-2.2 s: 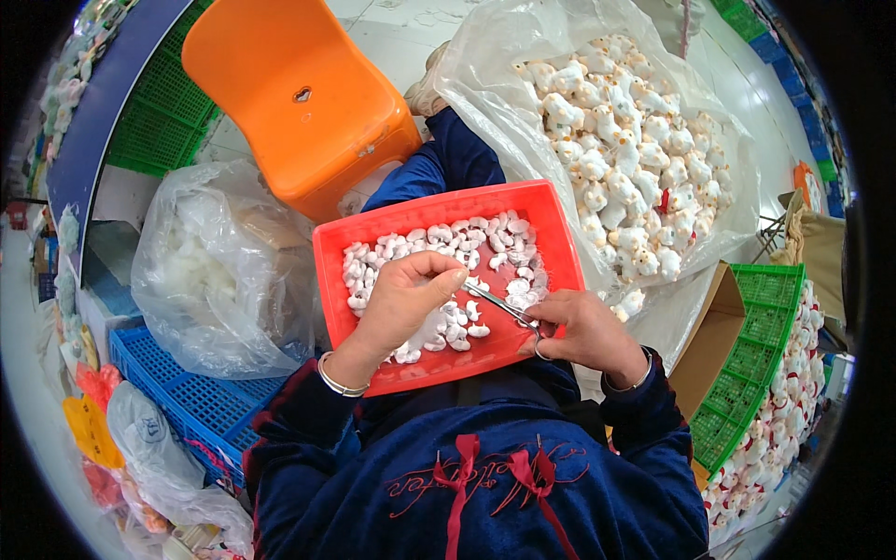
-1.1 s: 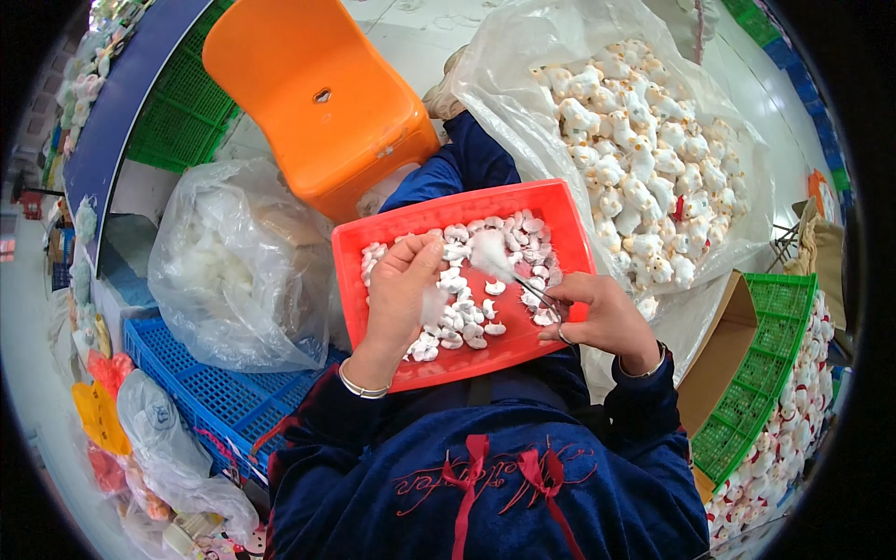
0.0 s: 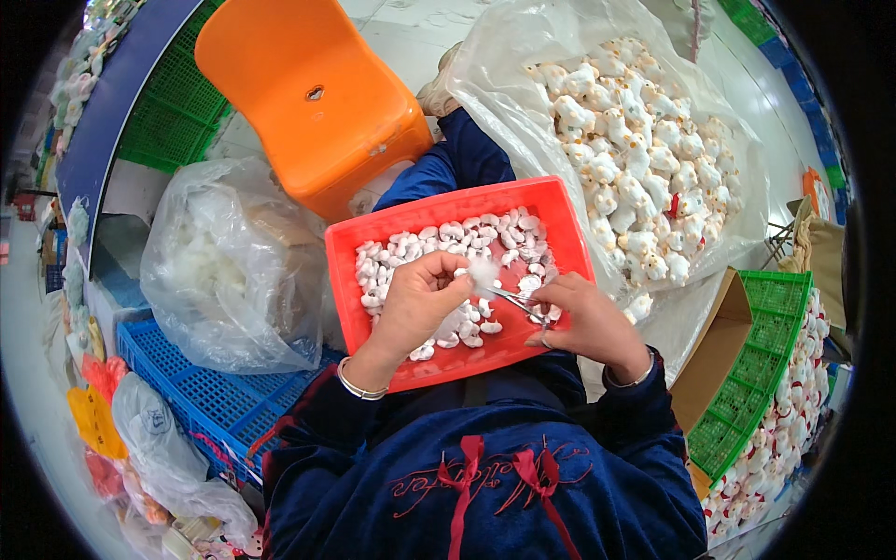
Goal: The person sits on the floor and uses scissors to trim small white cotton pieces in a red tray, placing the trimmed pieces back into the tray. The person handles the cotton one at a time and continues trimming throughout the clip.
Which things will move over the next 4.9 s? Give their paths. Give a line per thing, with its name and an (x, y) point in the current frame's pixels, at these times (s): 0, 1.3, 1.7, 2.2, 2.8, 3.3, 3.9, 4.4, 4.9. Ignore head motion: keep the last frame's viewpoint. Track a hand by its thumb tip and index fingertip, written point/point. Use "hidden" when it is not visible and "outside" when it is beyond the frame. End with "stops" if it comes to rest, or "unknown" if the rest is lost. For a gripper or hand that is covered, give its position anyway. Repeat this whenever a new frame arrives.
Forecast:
metal scissors: (517, 301) (522, 296) (518, 301) (513, 285) (518, 300) (521, 287) (513, 283) (521, 280) (522, 290)
right hand: (530, 342)/(534, 301) (538, 333)/(542, 305) (532, 333)/(533, 305) (544, 334)/(545, 281) (541, 333)/(537, 301) (555, 324)/(550, 287) (555, 325)/(549, 277) (547, 331)/(548, 281) (553, 332)/(550, 299)

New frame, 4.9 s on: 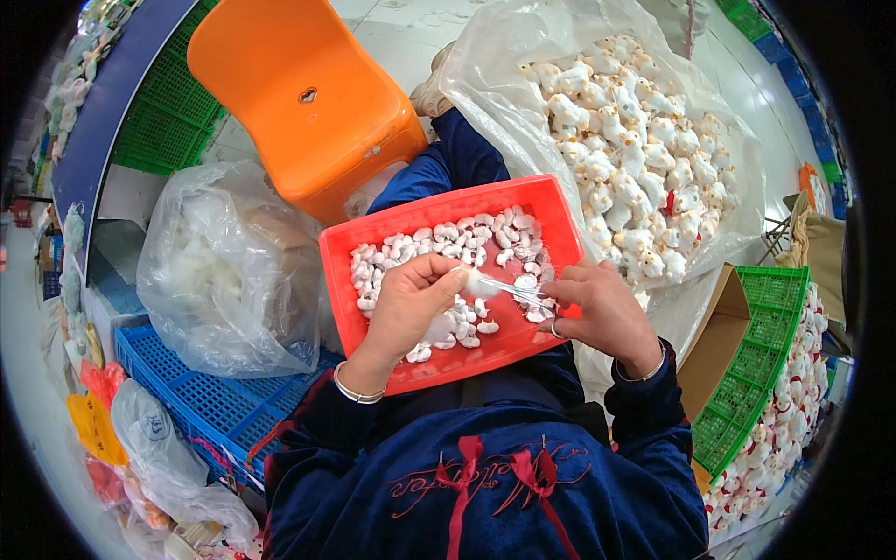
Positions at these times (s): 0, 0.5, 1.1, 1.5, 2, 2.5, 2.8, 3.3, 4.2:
metal scissors: (518, 291) (510, 288) (512, 285) (513, 291) (511, 291) (517, 283) (506, 293) (518, 286) (468, 315)
small white fabric piece: (465, 272) (455, 270) (451, 271) (463, 275) (455, 270) (446, 271) (456, 279) (448, 272) (448, 259)
left hand: (461, 277)/(466, 273) (455, 268)/(456, 271) (452, 271)/(457, 268) (460, 275)/(463, 275) (450, 271)/(454, 269) (451, 277)/(454, 274) (458, 282)/(462, 275) (451, 275)/(455, 271) (443, 269)/(443, 257)
right hand: (550, 332)/(547, 299) (546, 322)/(540, 276) (546, 318)/(541, 270) (547, 324)/(537, 285) (538, 330)/(531, 290) (551, 328)/(544, 272) (544, 333)/(534, 287) (550, 330)/(541, 281) (459, 360)/(451, 358)

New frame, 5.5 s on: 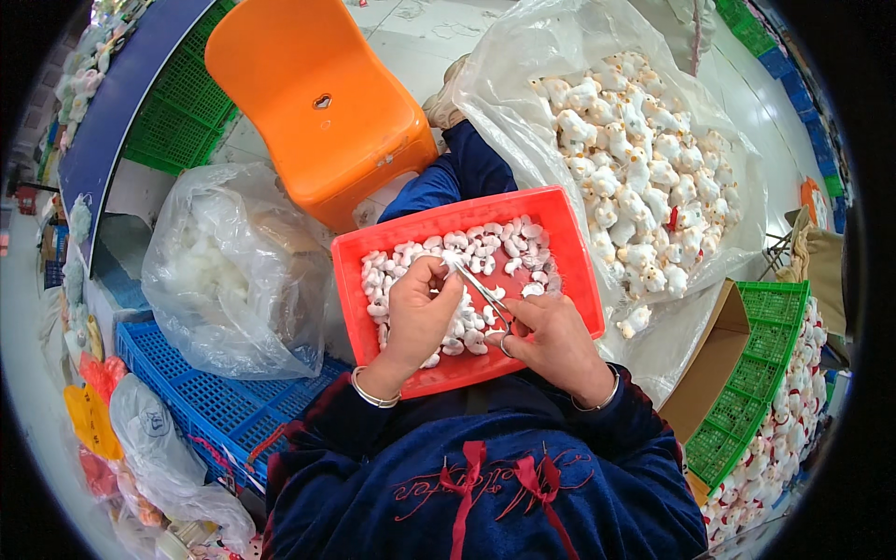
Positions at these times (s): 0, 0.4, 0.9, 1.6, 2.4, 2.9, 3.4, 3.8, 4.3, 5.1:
metal scissors: (487, 295) (512, 297) (508, 291) (510, 304) (511, 305) (523, 270) (520, 261) (456, 328) (464, 320) (488, 299)
small white fabric piece: (451, 262) (471, 283) (466, 282) (468, 295) (471, 285) (490, 295) (462, 272) (393, 236) (394, 236) (443, 261)
wad of white cotton stuffing: hidden hidden hidden hidden hidden hidden (438, 332) (410, 300) (412, 310) (449, 255)
left hand: (456, 274)/(452, 274) (462, 282)/(469, 272) (455, 279)/(462, 274) (464, 290)/(468, 285) (465, 287)/(472, 280) (484, 299)/(484, 294) (456, 276)/(460, 275) (379, 237)/(394, 245) (380, 241)/(399, 251) (440, 266)/(440, 249)
right hand: (498, 341)/(505, 315) (545, 332)/(539, 295) (542, 329)/(536, 278) (547, 337)/(541, 298) (540, 342)/(538, 309) (494, 303)/(498, 292) (490, 299)/(497, 282) (480, 356)/(475, 325) (494, 350)/(487, 310) (491, 345)/(496, 315)

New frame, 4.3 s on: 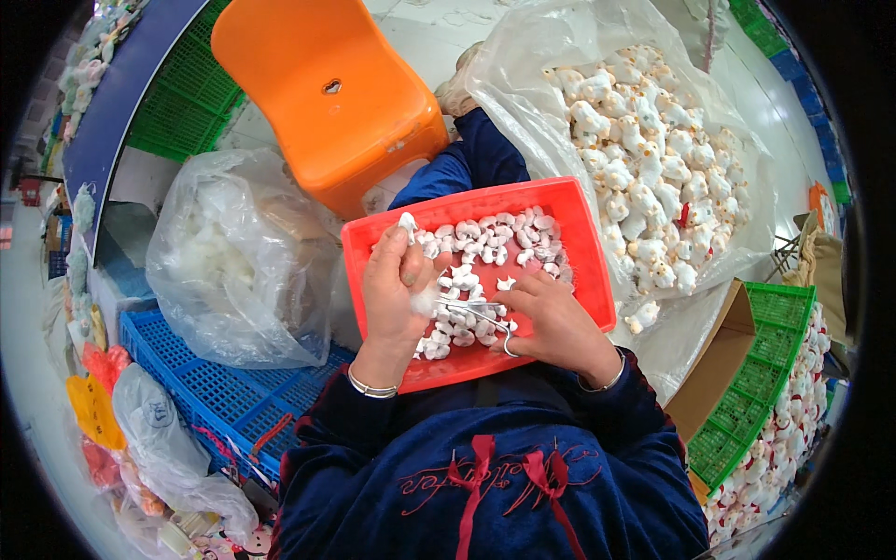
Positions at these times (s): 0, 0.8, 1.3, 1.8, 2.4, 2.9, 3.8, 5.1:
metal scissors: (476, 311) (501, 290) (504, 286) (526, 291) (519, 276) (531, 282) (532, 277) (533, 288)
small white fabric piece: (407, 223) (457, 249) (464, 250) (483, 278) (472, 258) (470, 253) (471, 265) (489, 277)
wad of white cotton stuffing: (424, 300) (463, 243) (471, 248) (484, 284) (480, 261) (480, 260) (477, 268) hidden
left hand: (392, 228)/(412, 239) (454, 255)/(454, 238) (459, 253)/(466, 264) (474, 272)/(482, 272) (464, 255)/(470, 258) (461, 256)/(467, 251) (470, 269)/(472, 263) (479, 272)/(482, 267)
right hand: (506, 342)/(500, 301) (503, 337)/(509, 306) (505, 328)/(514, 302) (559, 323)/(552, 288) (549, 320)/(550, 265) (562, 320)/(559, 284) (571, 321)/(563, 269) (570, 319)/(562, 287)

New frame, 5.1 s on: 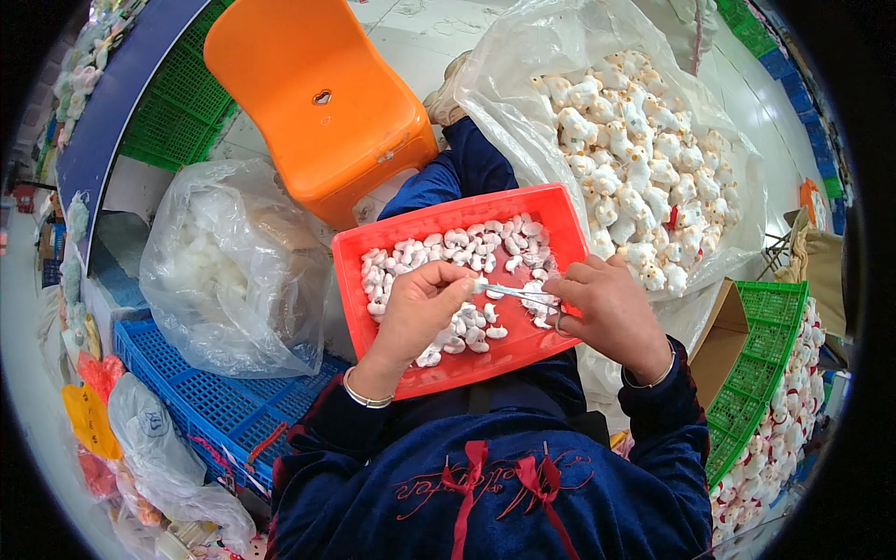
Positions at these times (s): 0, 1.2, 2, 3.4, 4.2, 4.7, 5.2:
metal scissors: (522, 294) (520, 286) (518, 301) (548, 293) (529, 298) stops
small white fabric piece: (477, 284) (473, 280) (476, 290) (496, 289) (479, 280) (476, 276) (474, 274)
left hand: (468, 279)/(471, 275) (468, 279)/(471, 272) (468, 284)/(474, 280) (486, 295)/(487, 286) (475, 279)/(480, 280) (469, 276)/(478, 272) (468, 277)/(476, 272)
right hand: (560, 324)/(550, 292) (555, 331)/(550, 277) (560, 332)/(553, 299) (592, 320)/(588, 298) (567, 336)/(563, 301) (559, 339)/(555, 307) (554, 338)/(551, 314)

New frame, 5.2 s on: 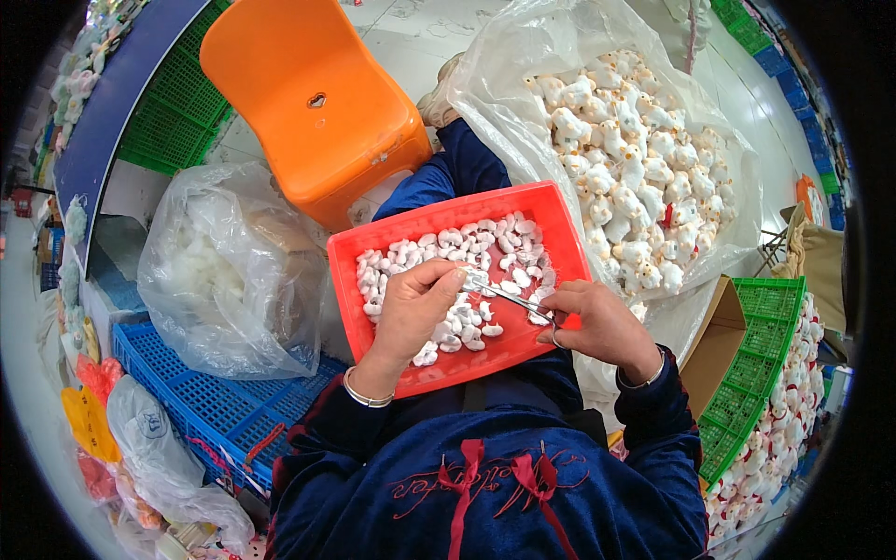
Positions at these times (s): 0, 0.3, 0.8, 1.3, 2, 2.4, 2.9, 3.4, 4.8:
metal scissors: (517, 300) (517, 301) (512, 303) (515, 307) (530, 332) (530, 329) (538, 340) (547, 328) (541, 325)
small white fabric piece: (468, 273) (472, 281) (467, 280) (467, 285) (483, 321) (485, 319) (493, 333) (501, 317) (497, 323)
left hand: (461, 276)/(469, 271) (469, 279)/(477, 278) (459, 274)/(466, 286) (458, 279)/(464, 291) (471, 315)/(478, 318) (476, 320)/(477, 322) (477, 330)/(485, 327) (478, 313)/(494, 313) (491, 327)/(499, 317)
right hand: (548, 336)/(545, 312) (544, 337)/(539, 308) (533, 342)/(532, 314) (532, 347)/(528, 318) (551, 378)/(532, 333) (551, 378)/(531, 330) (561, 376)/(546, 344) (566, 367)/(567, 342) (567, 362)/(571, 339)

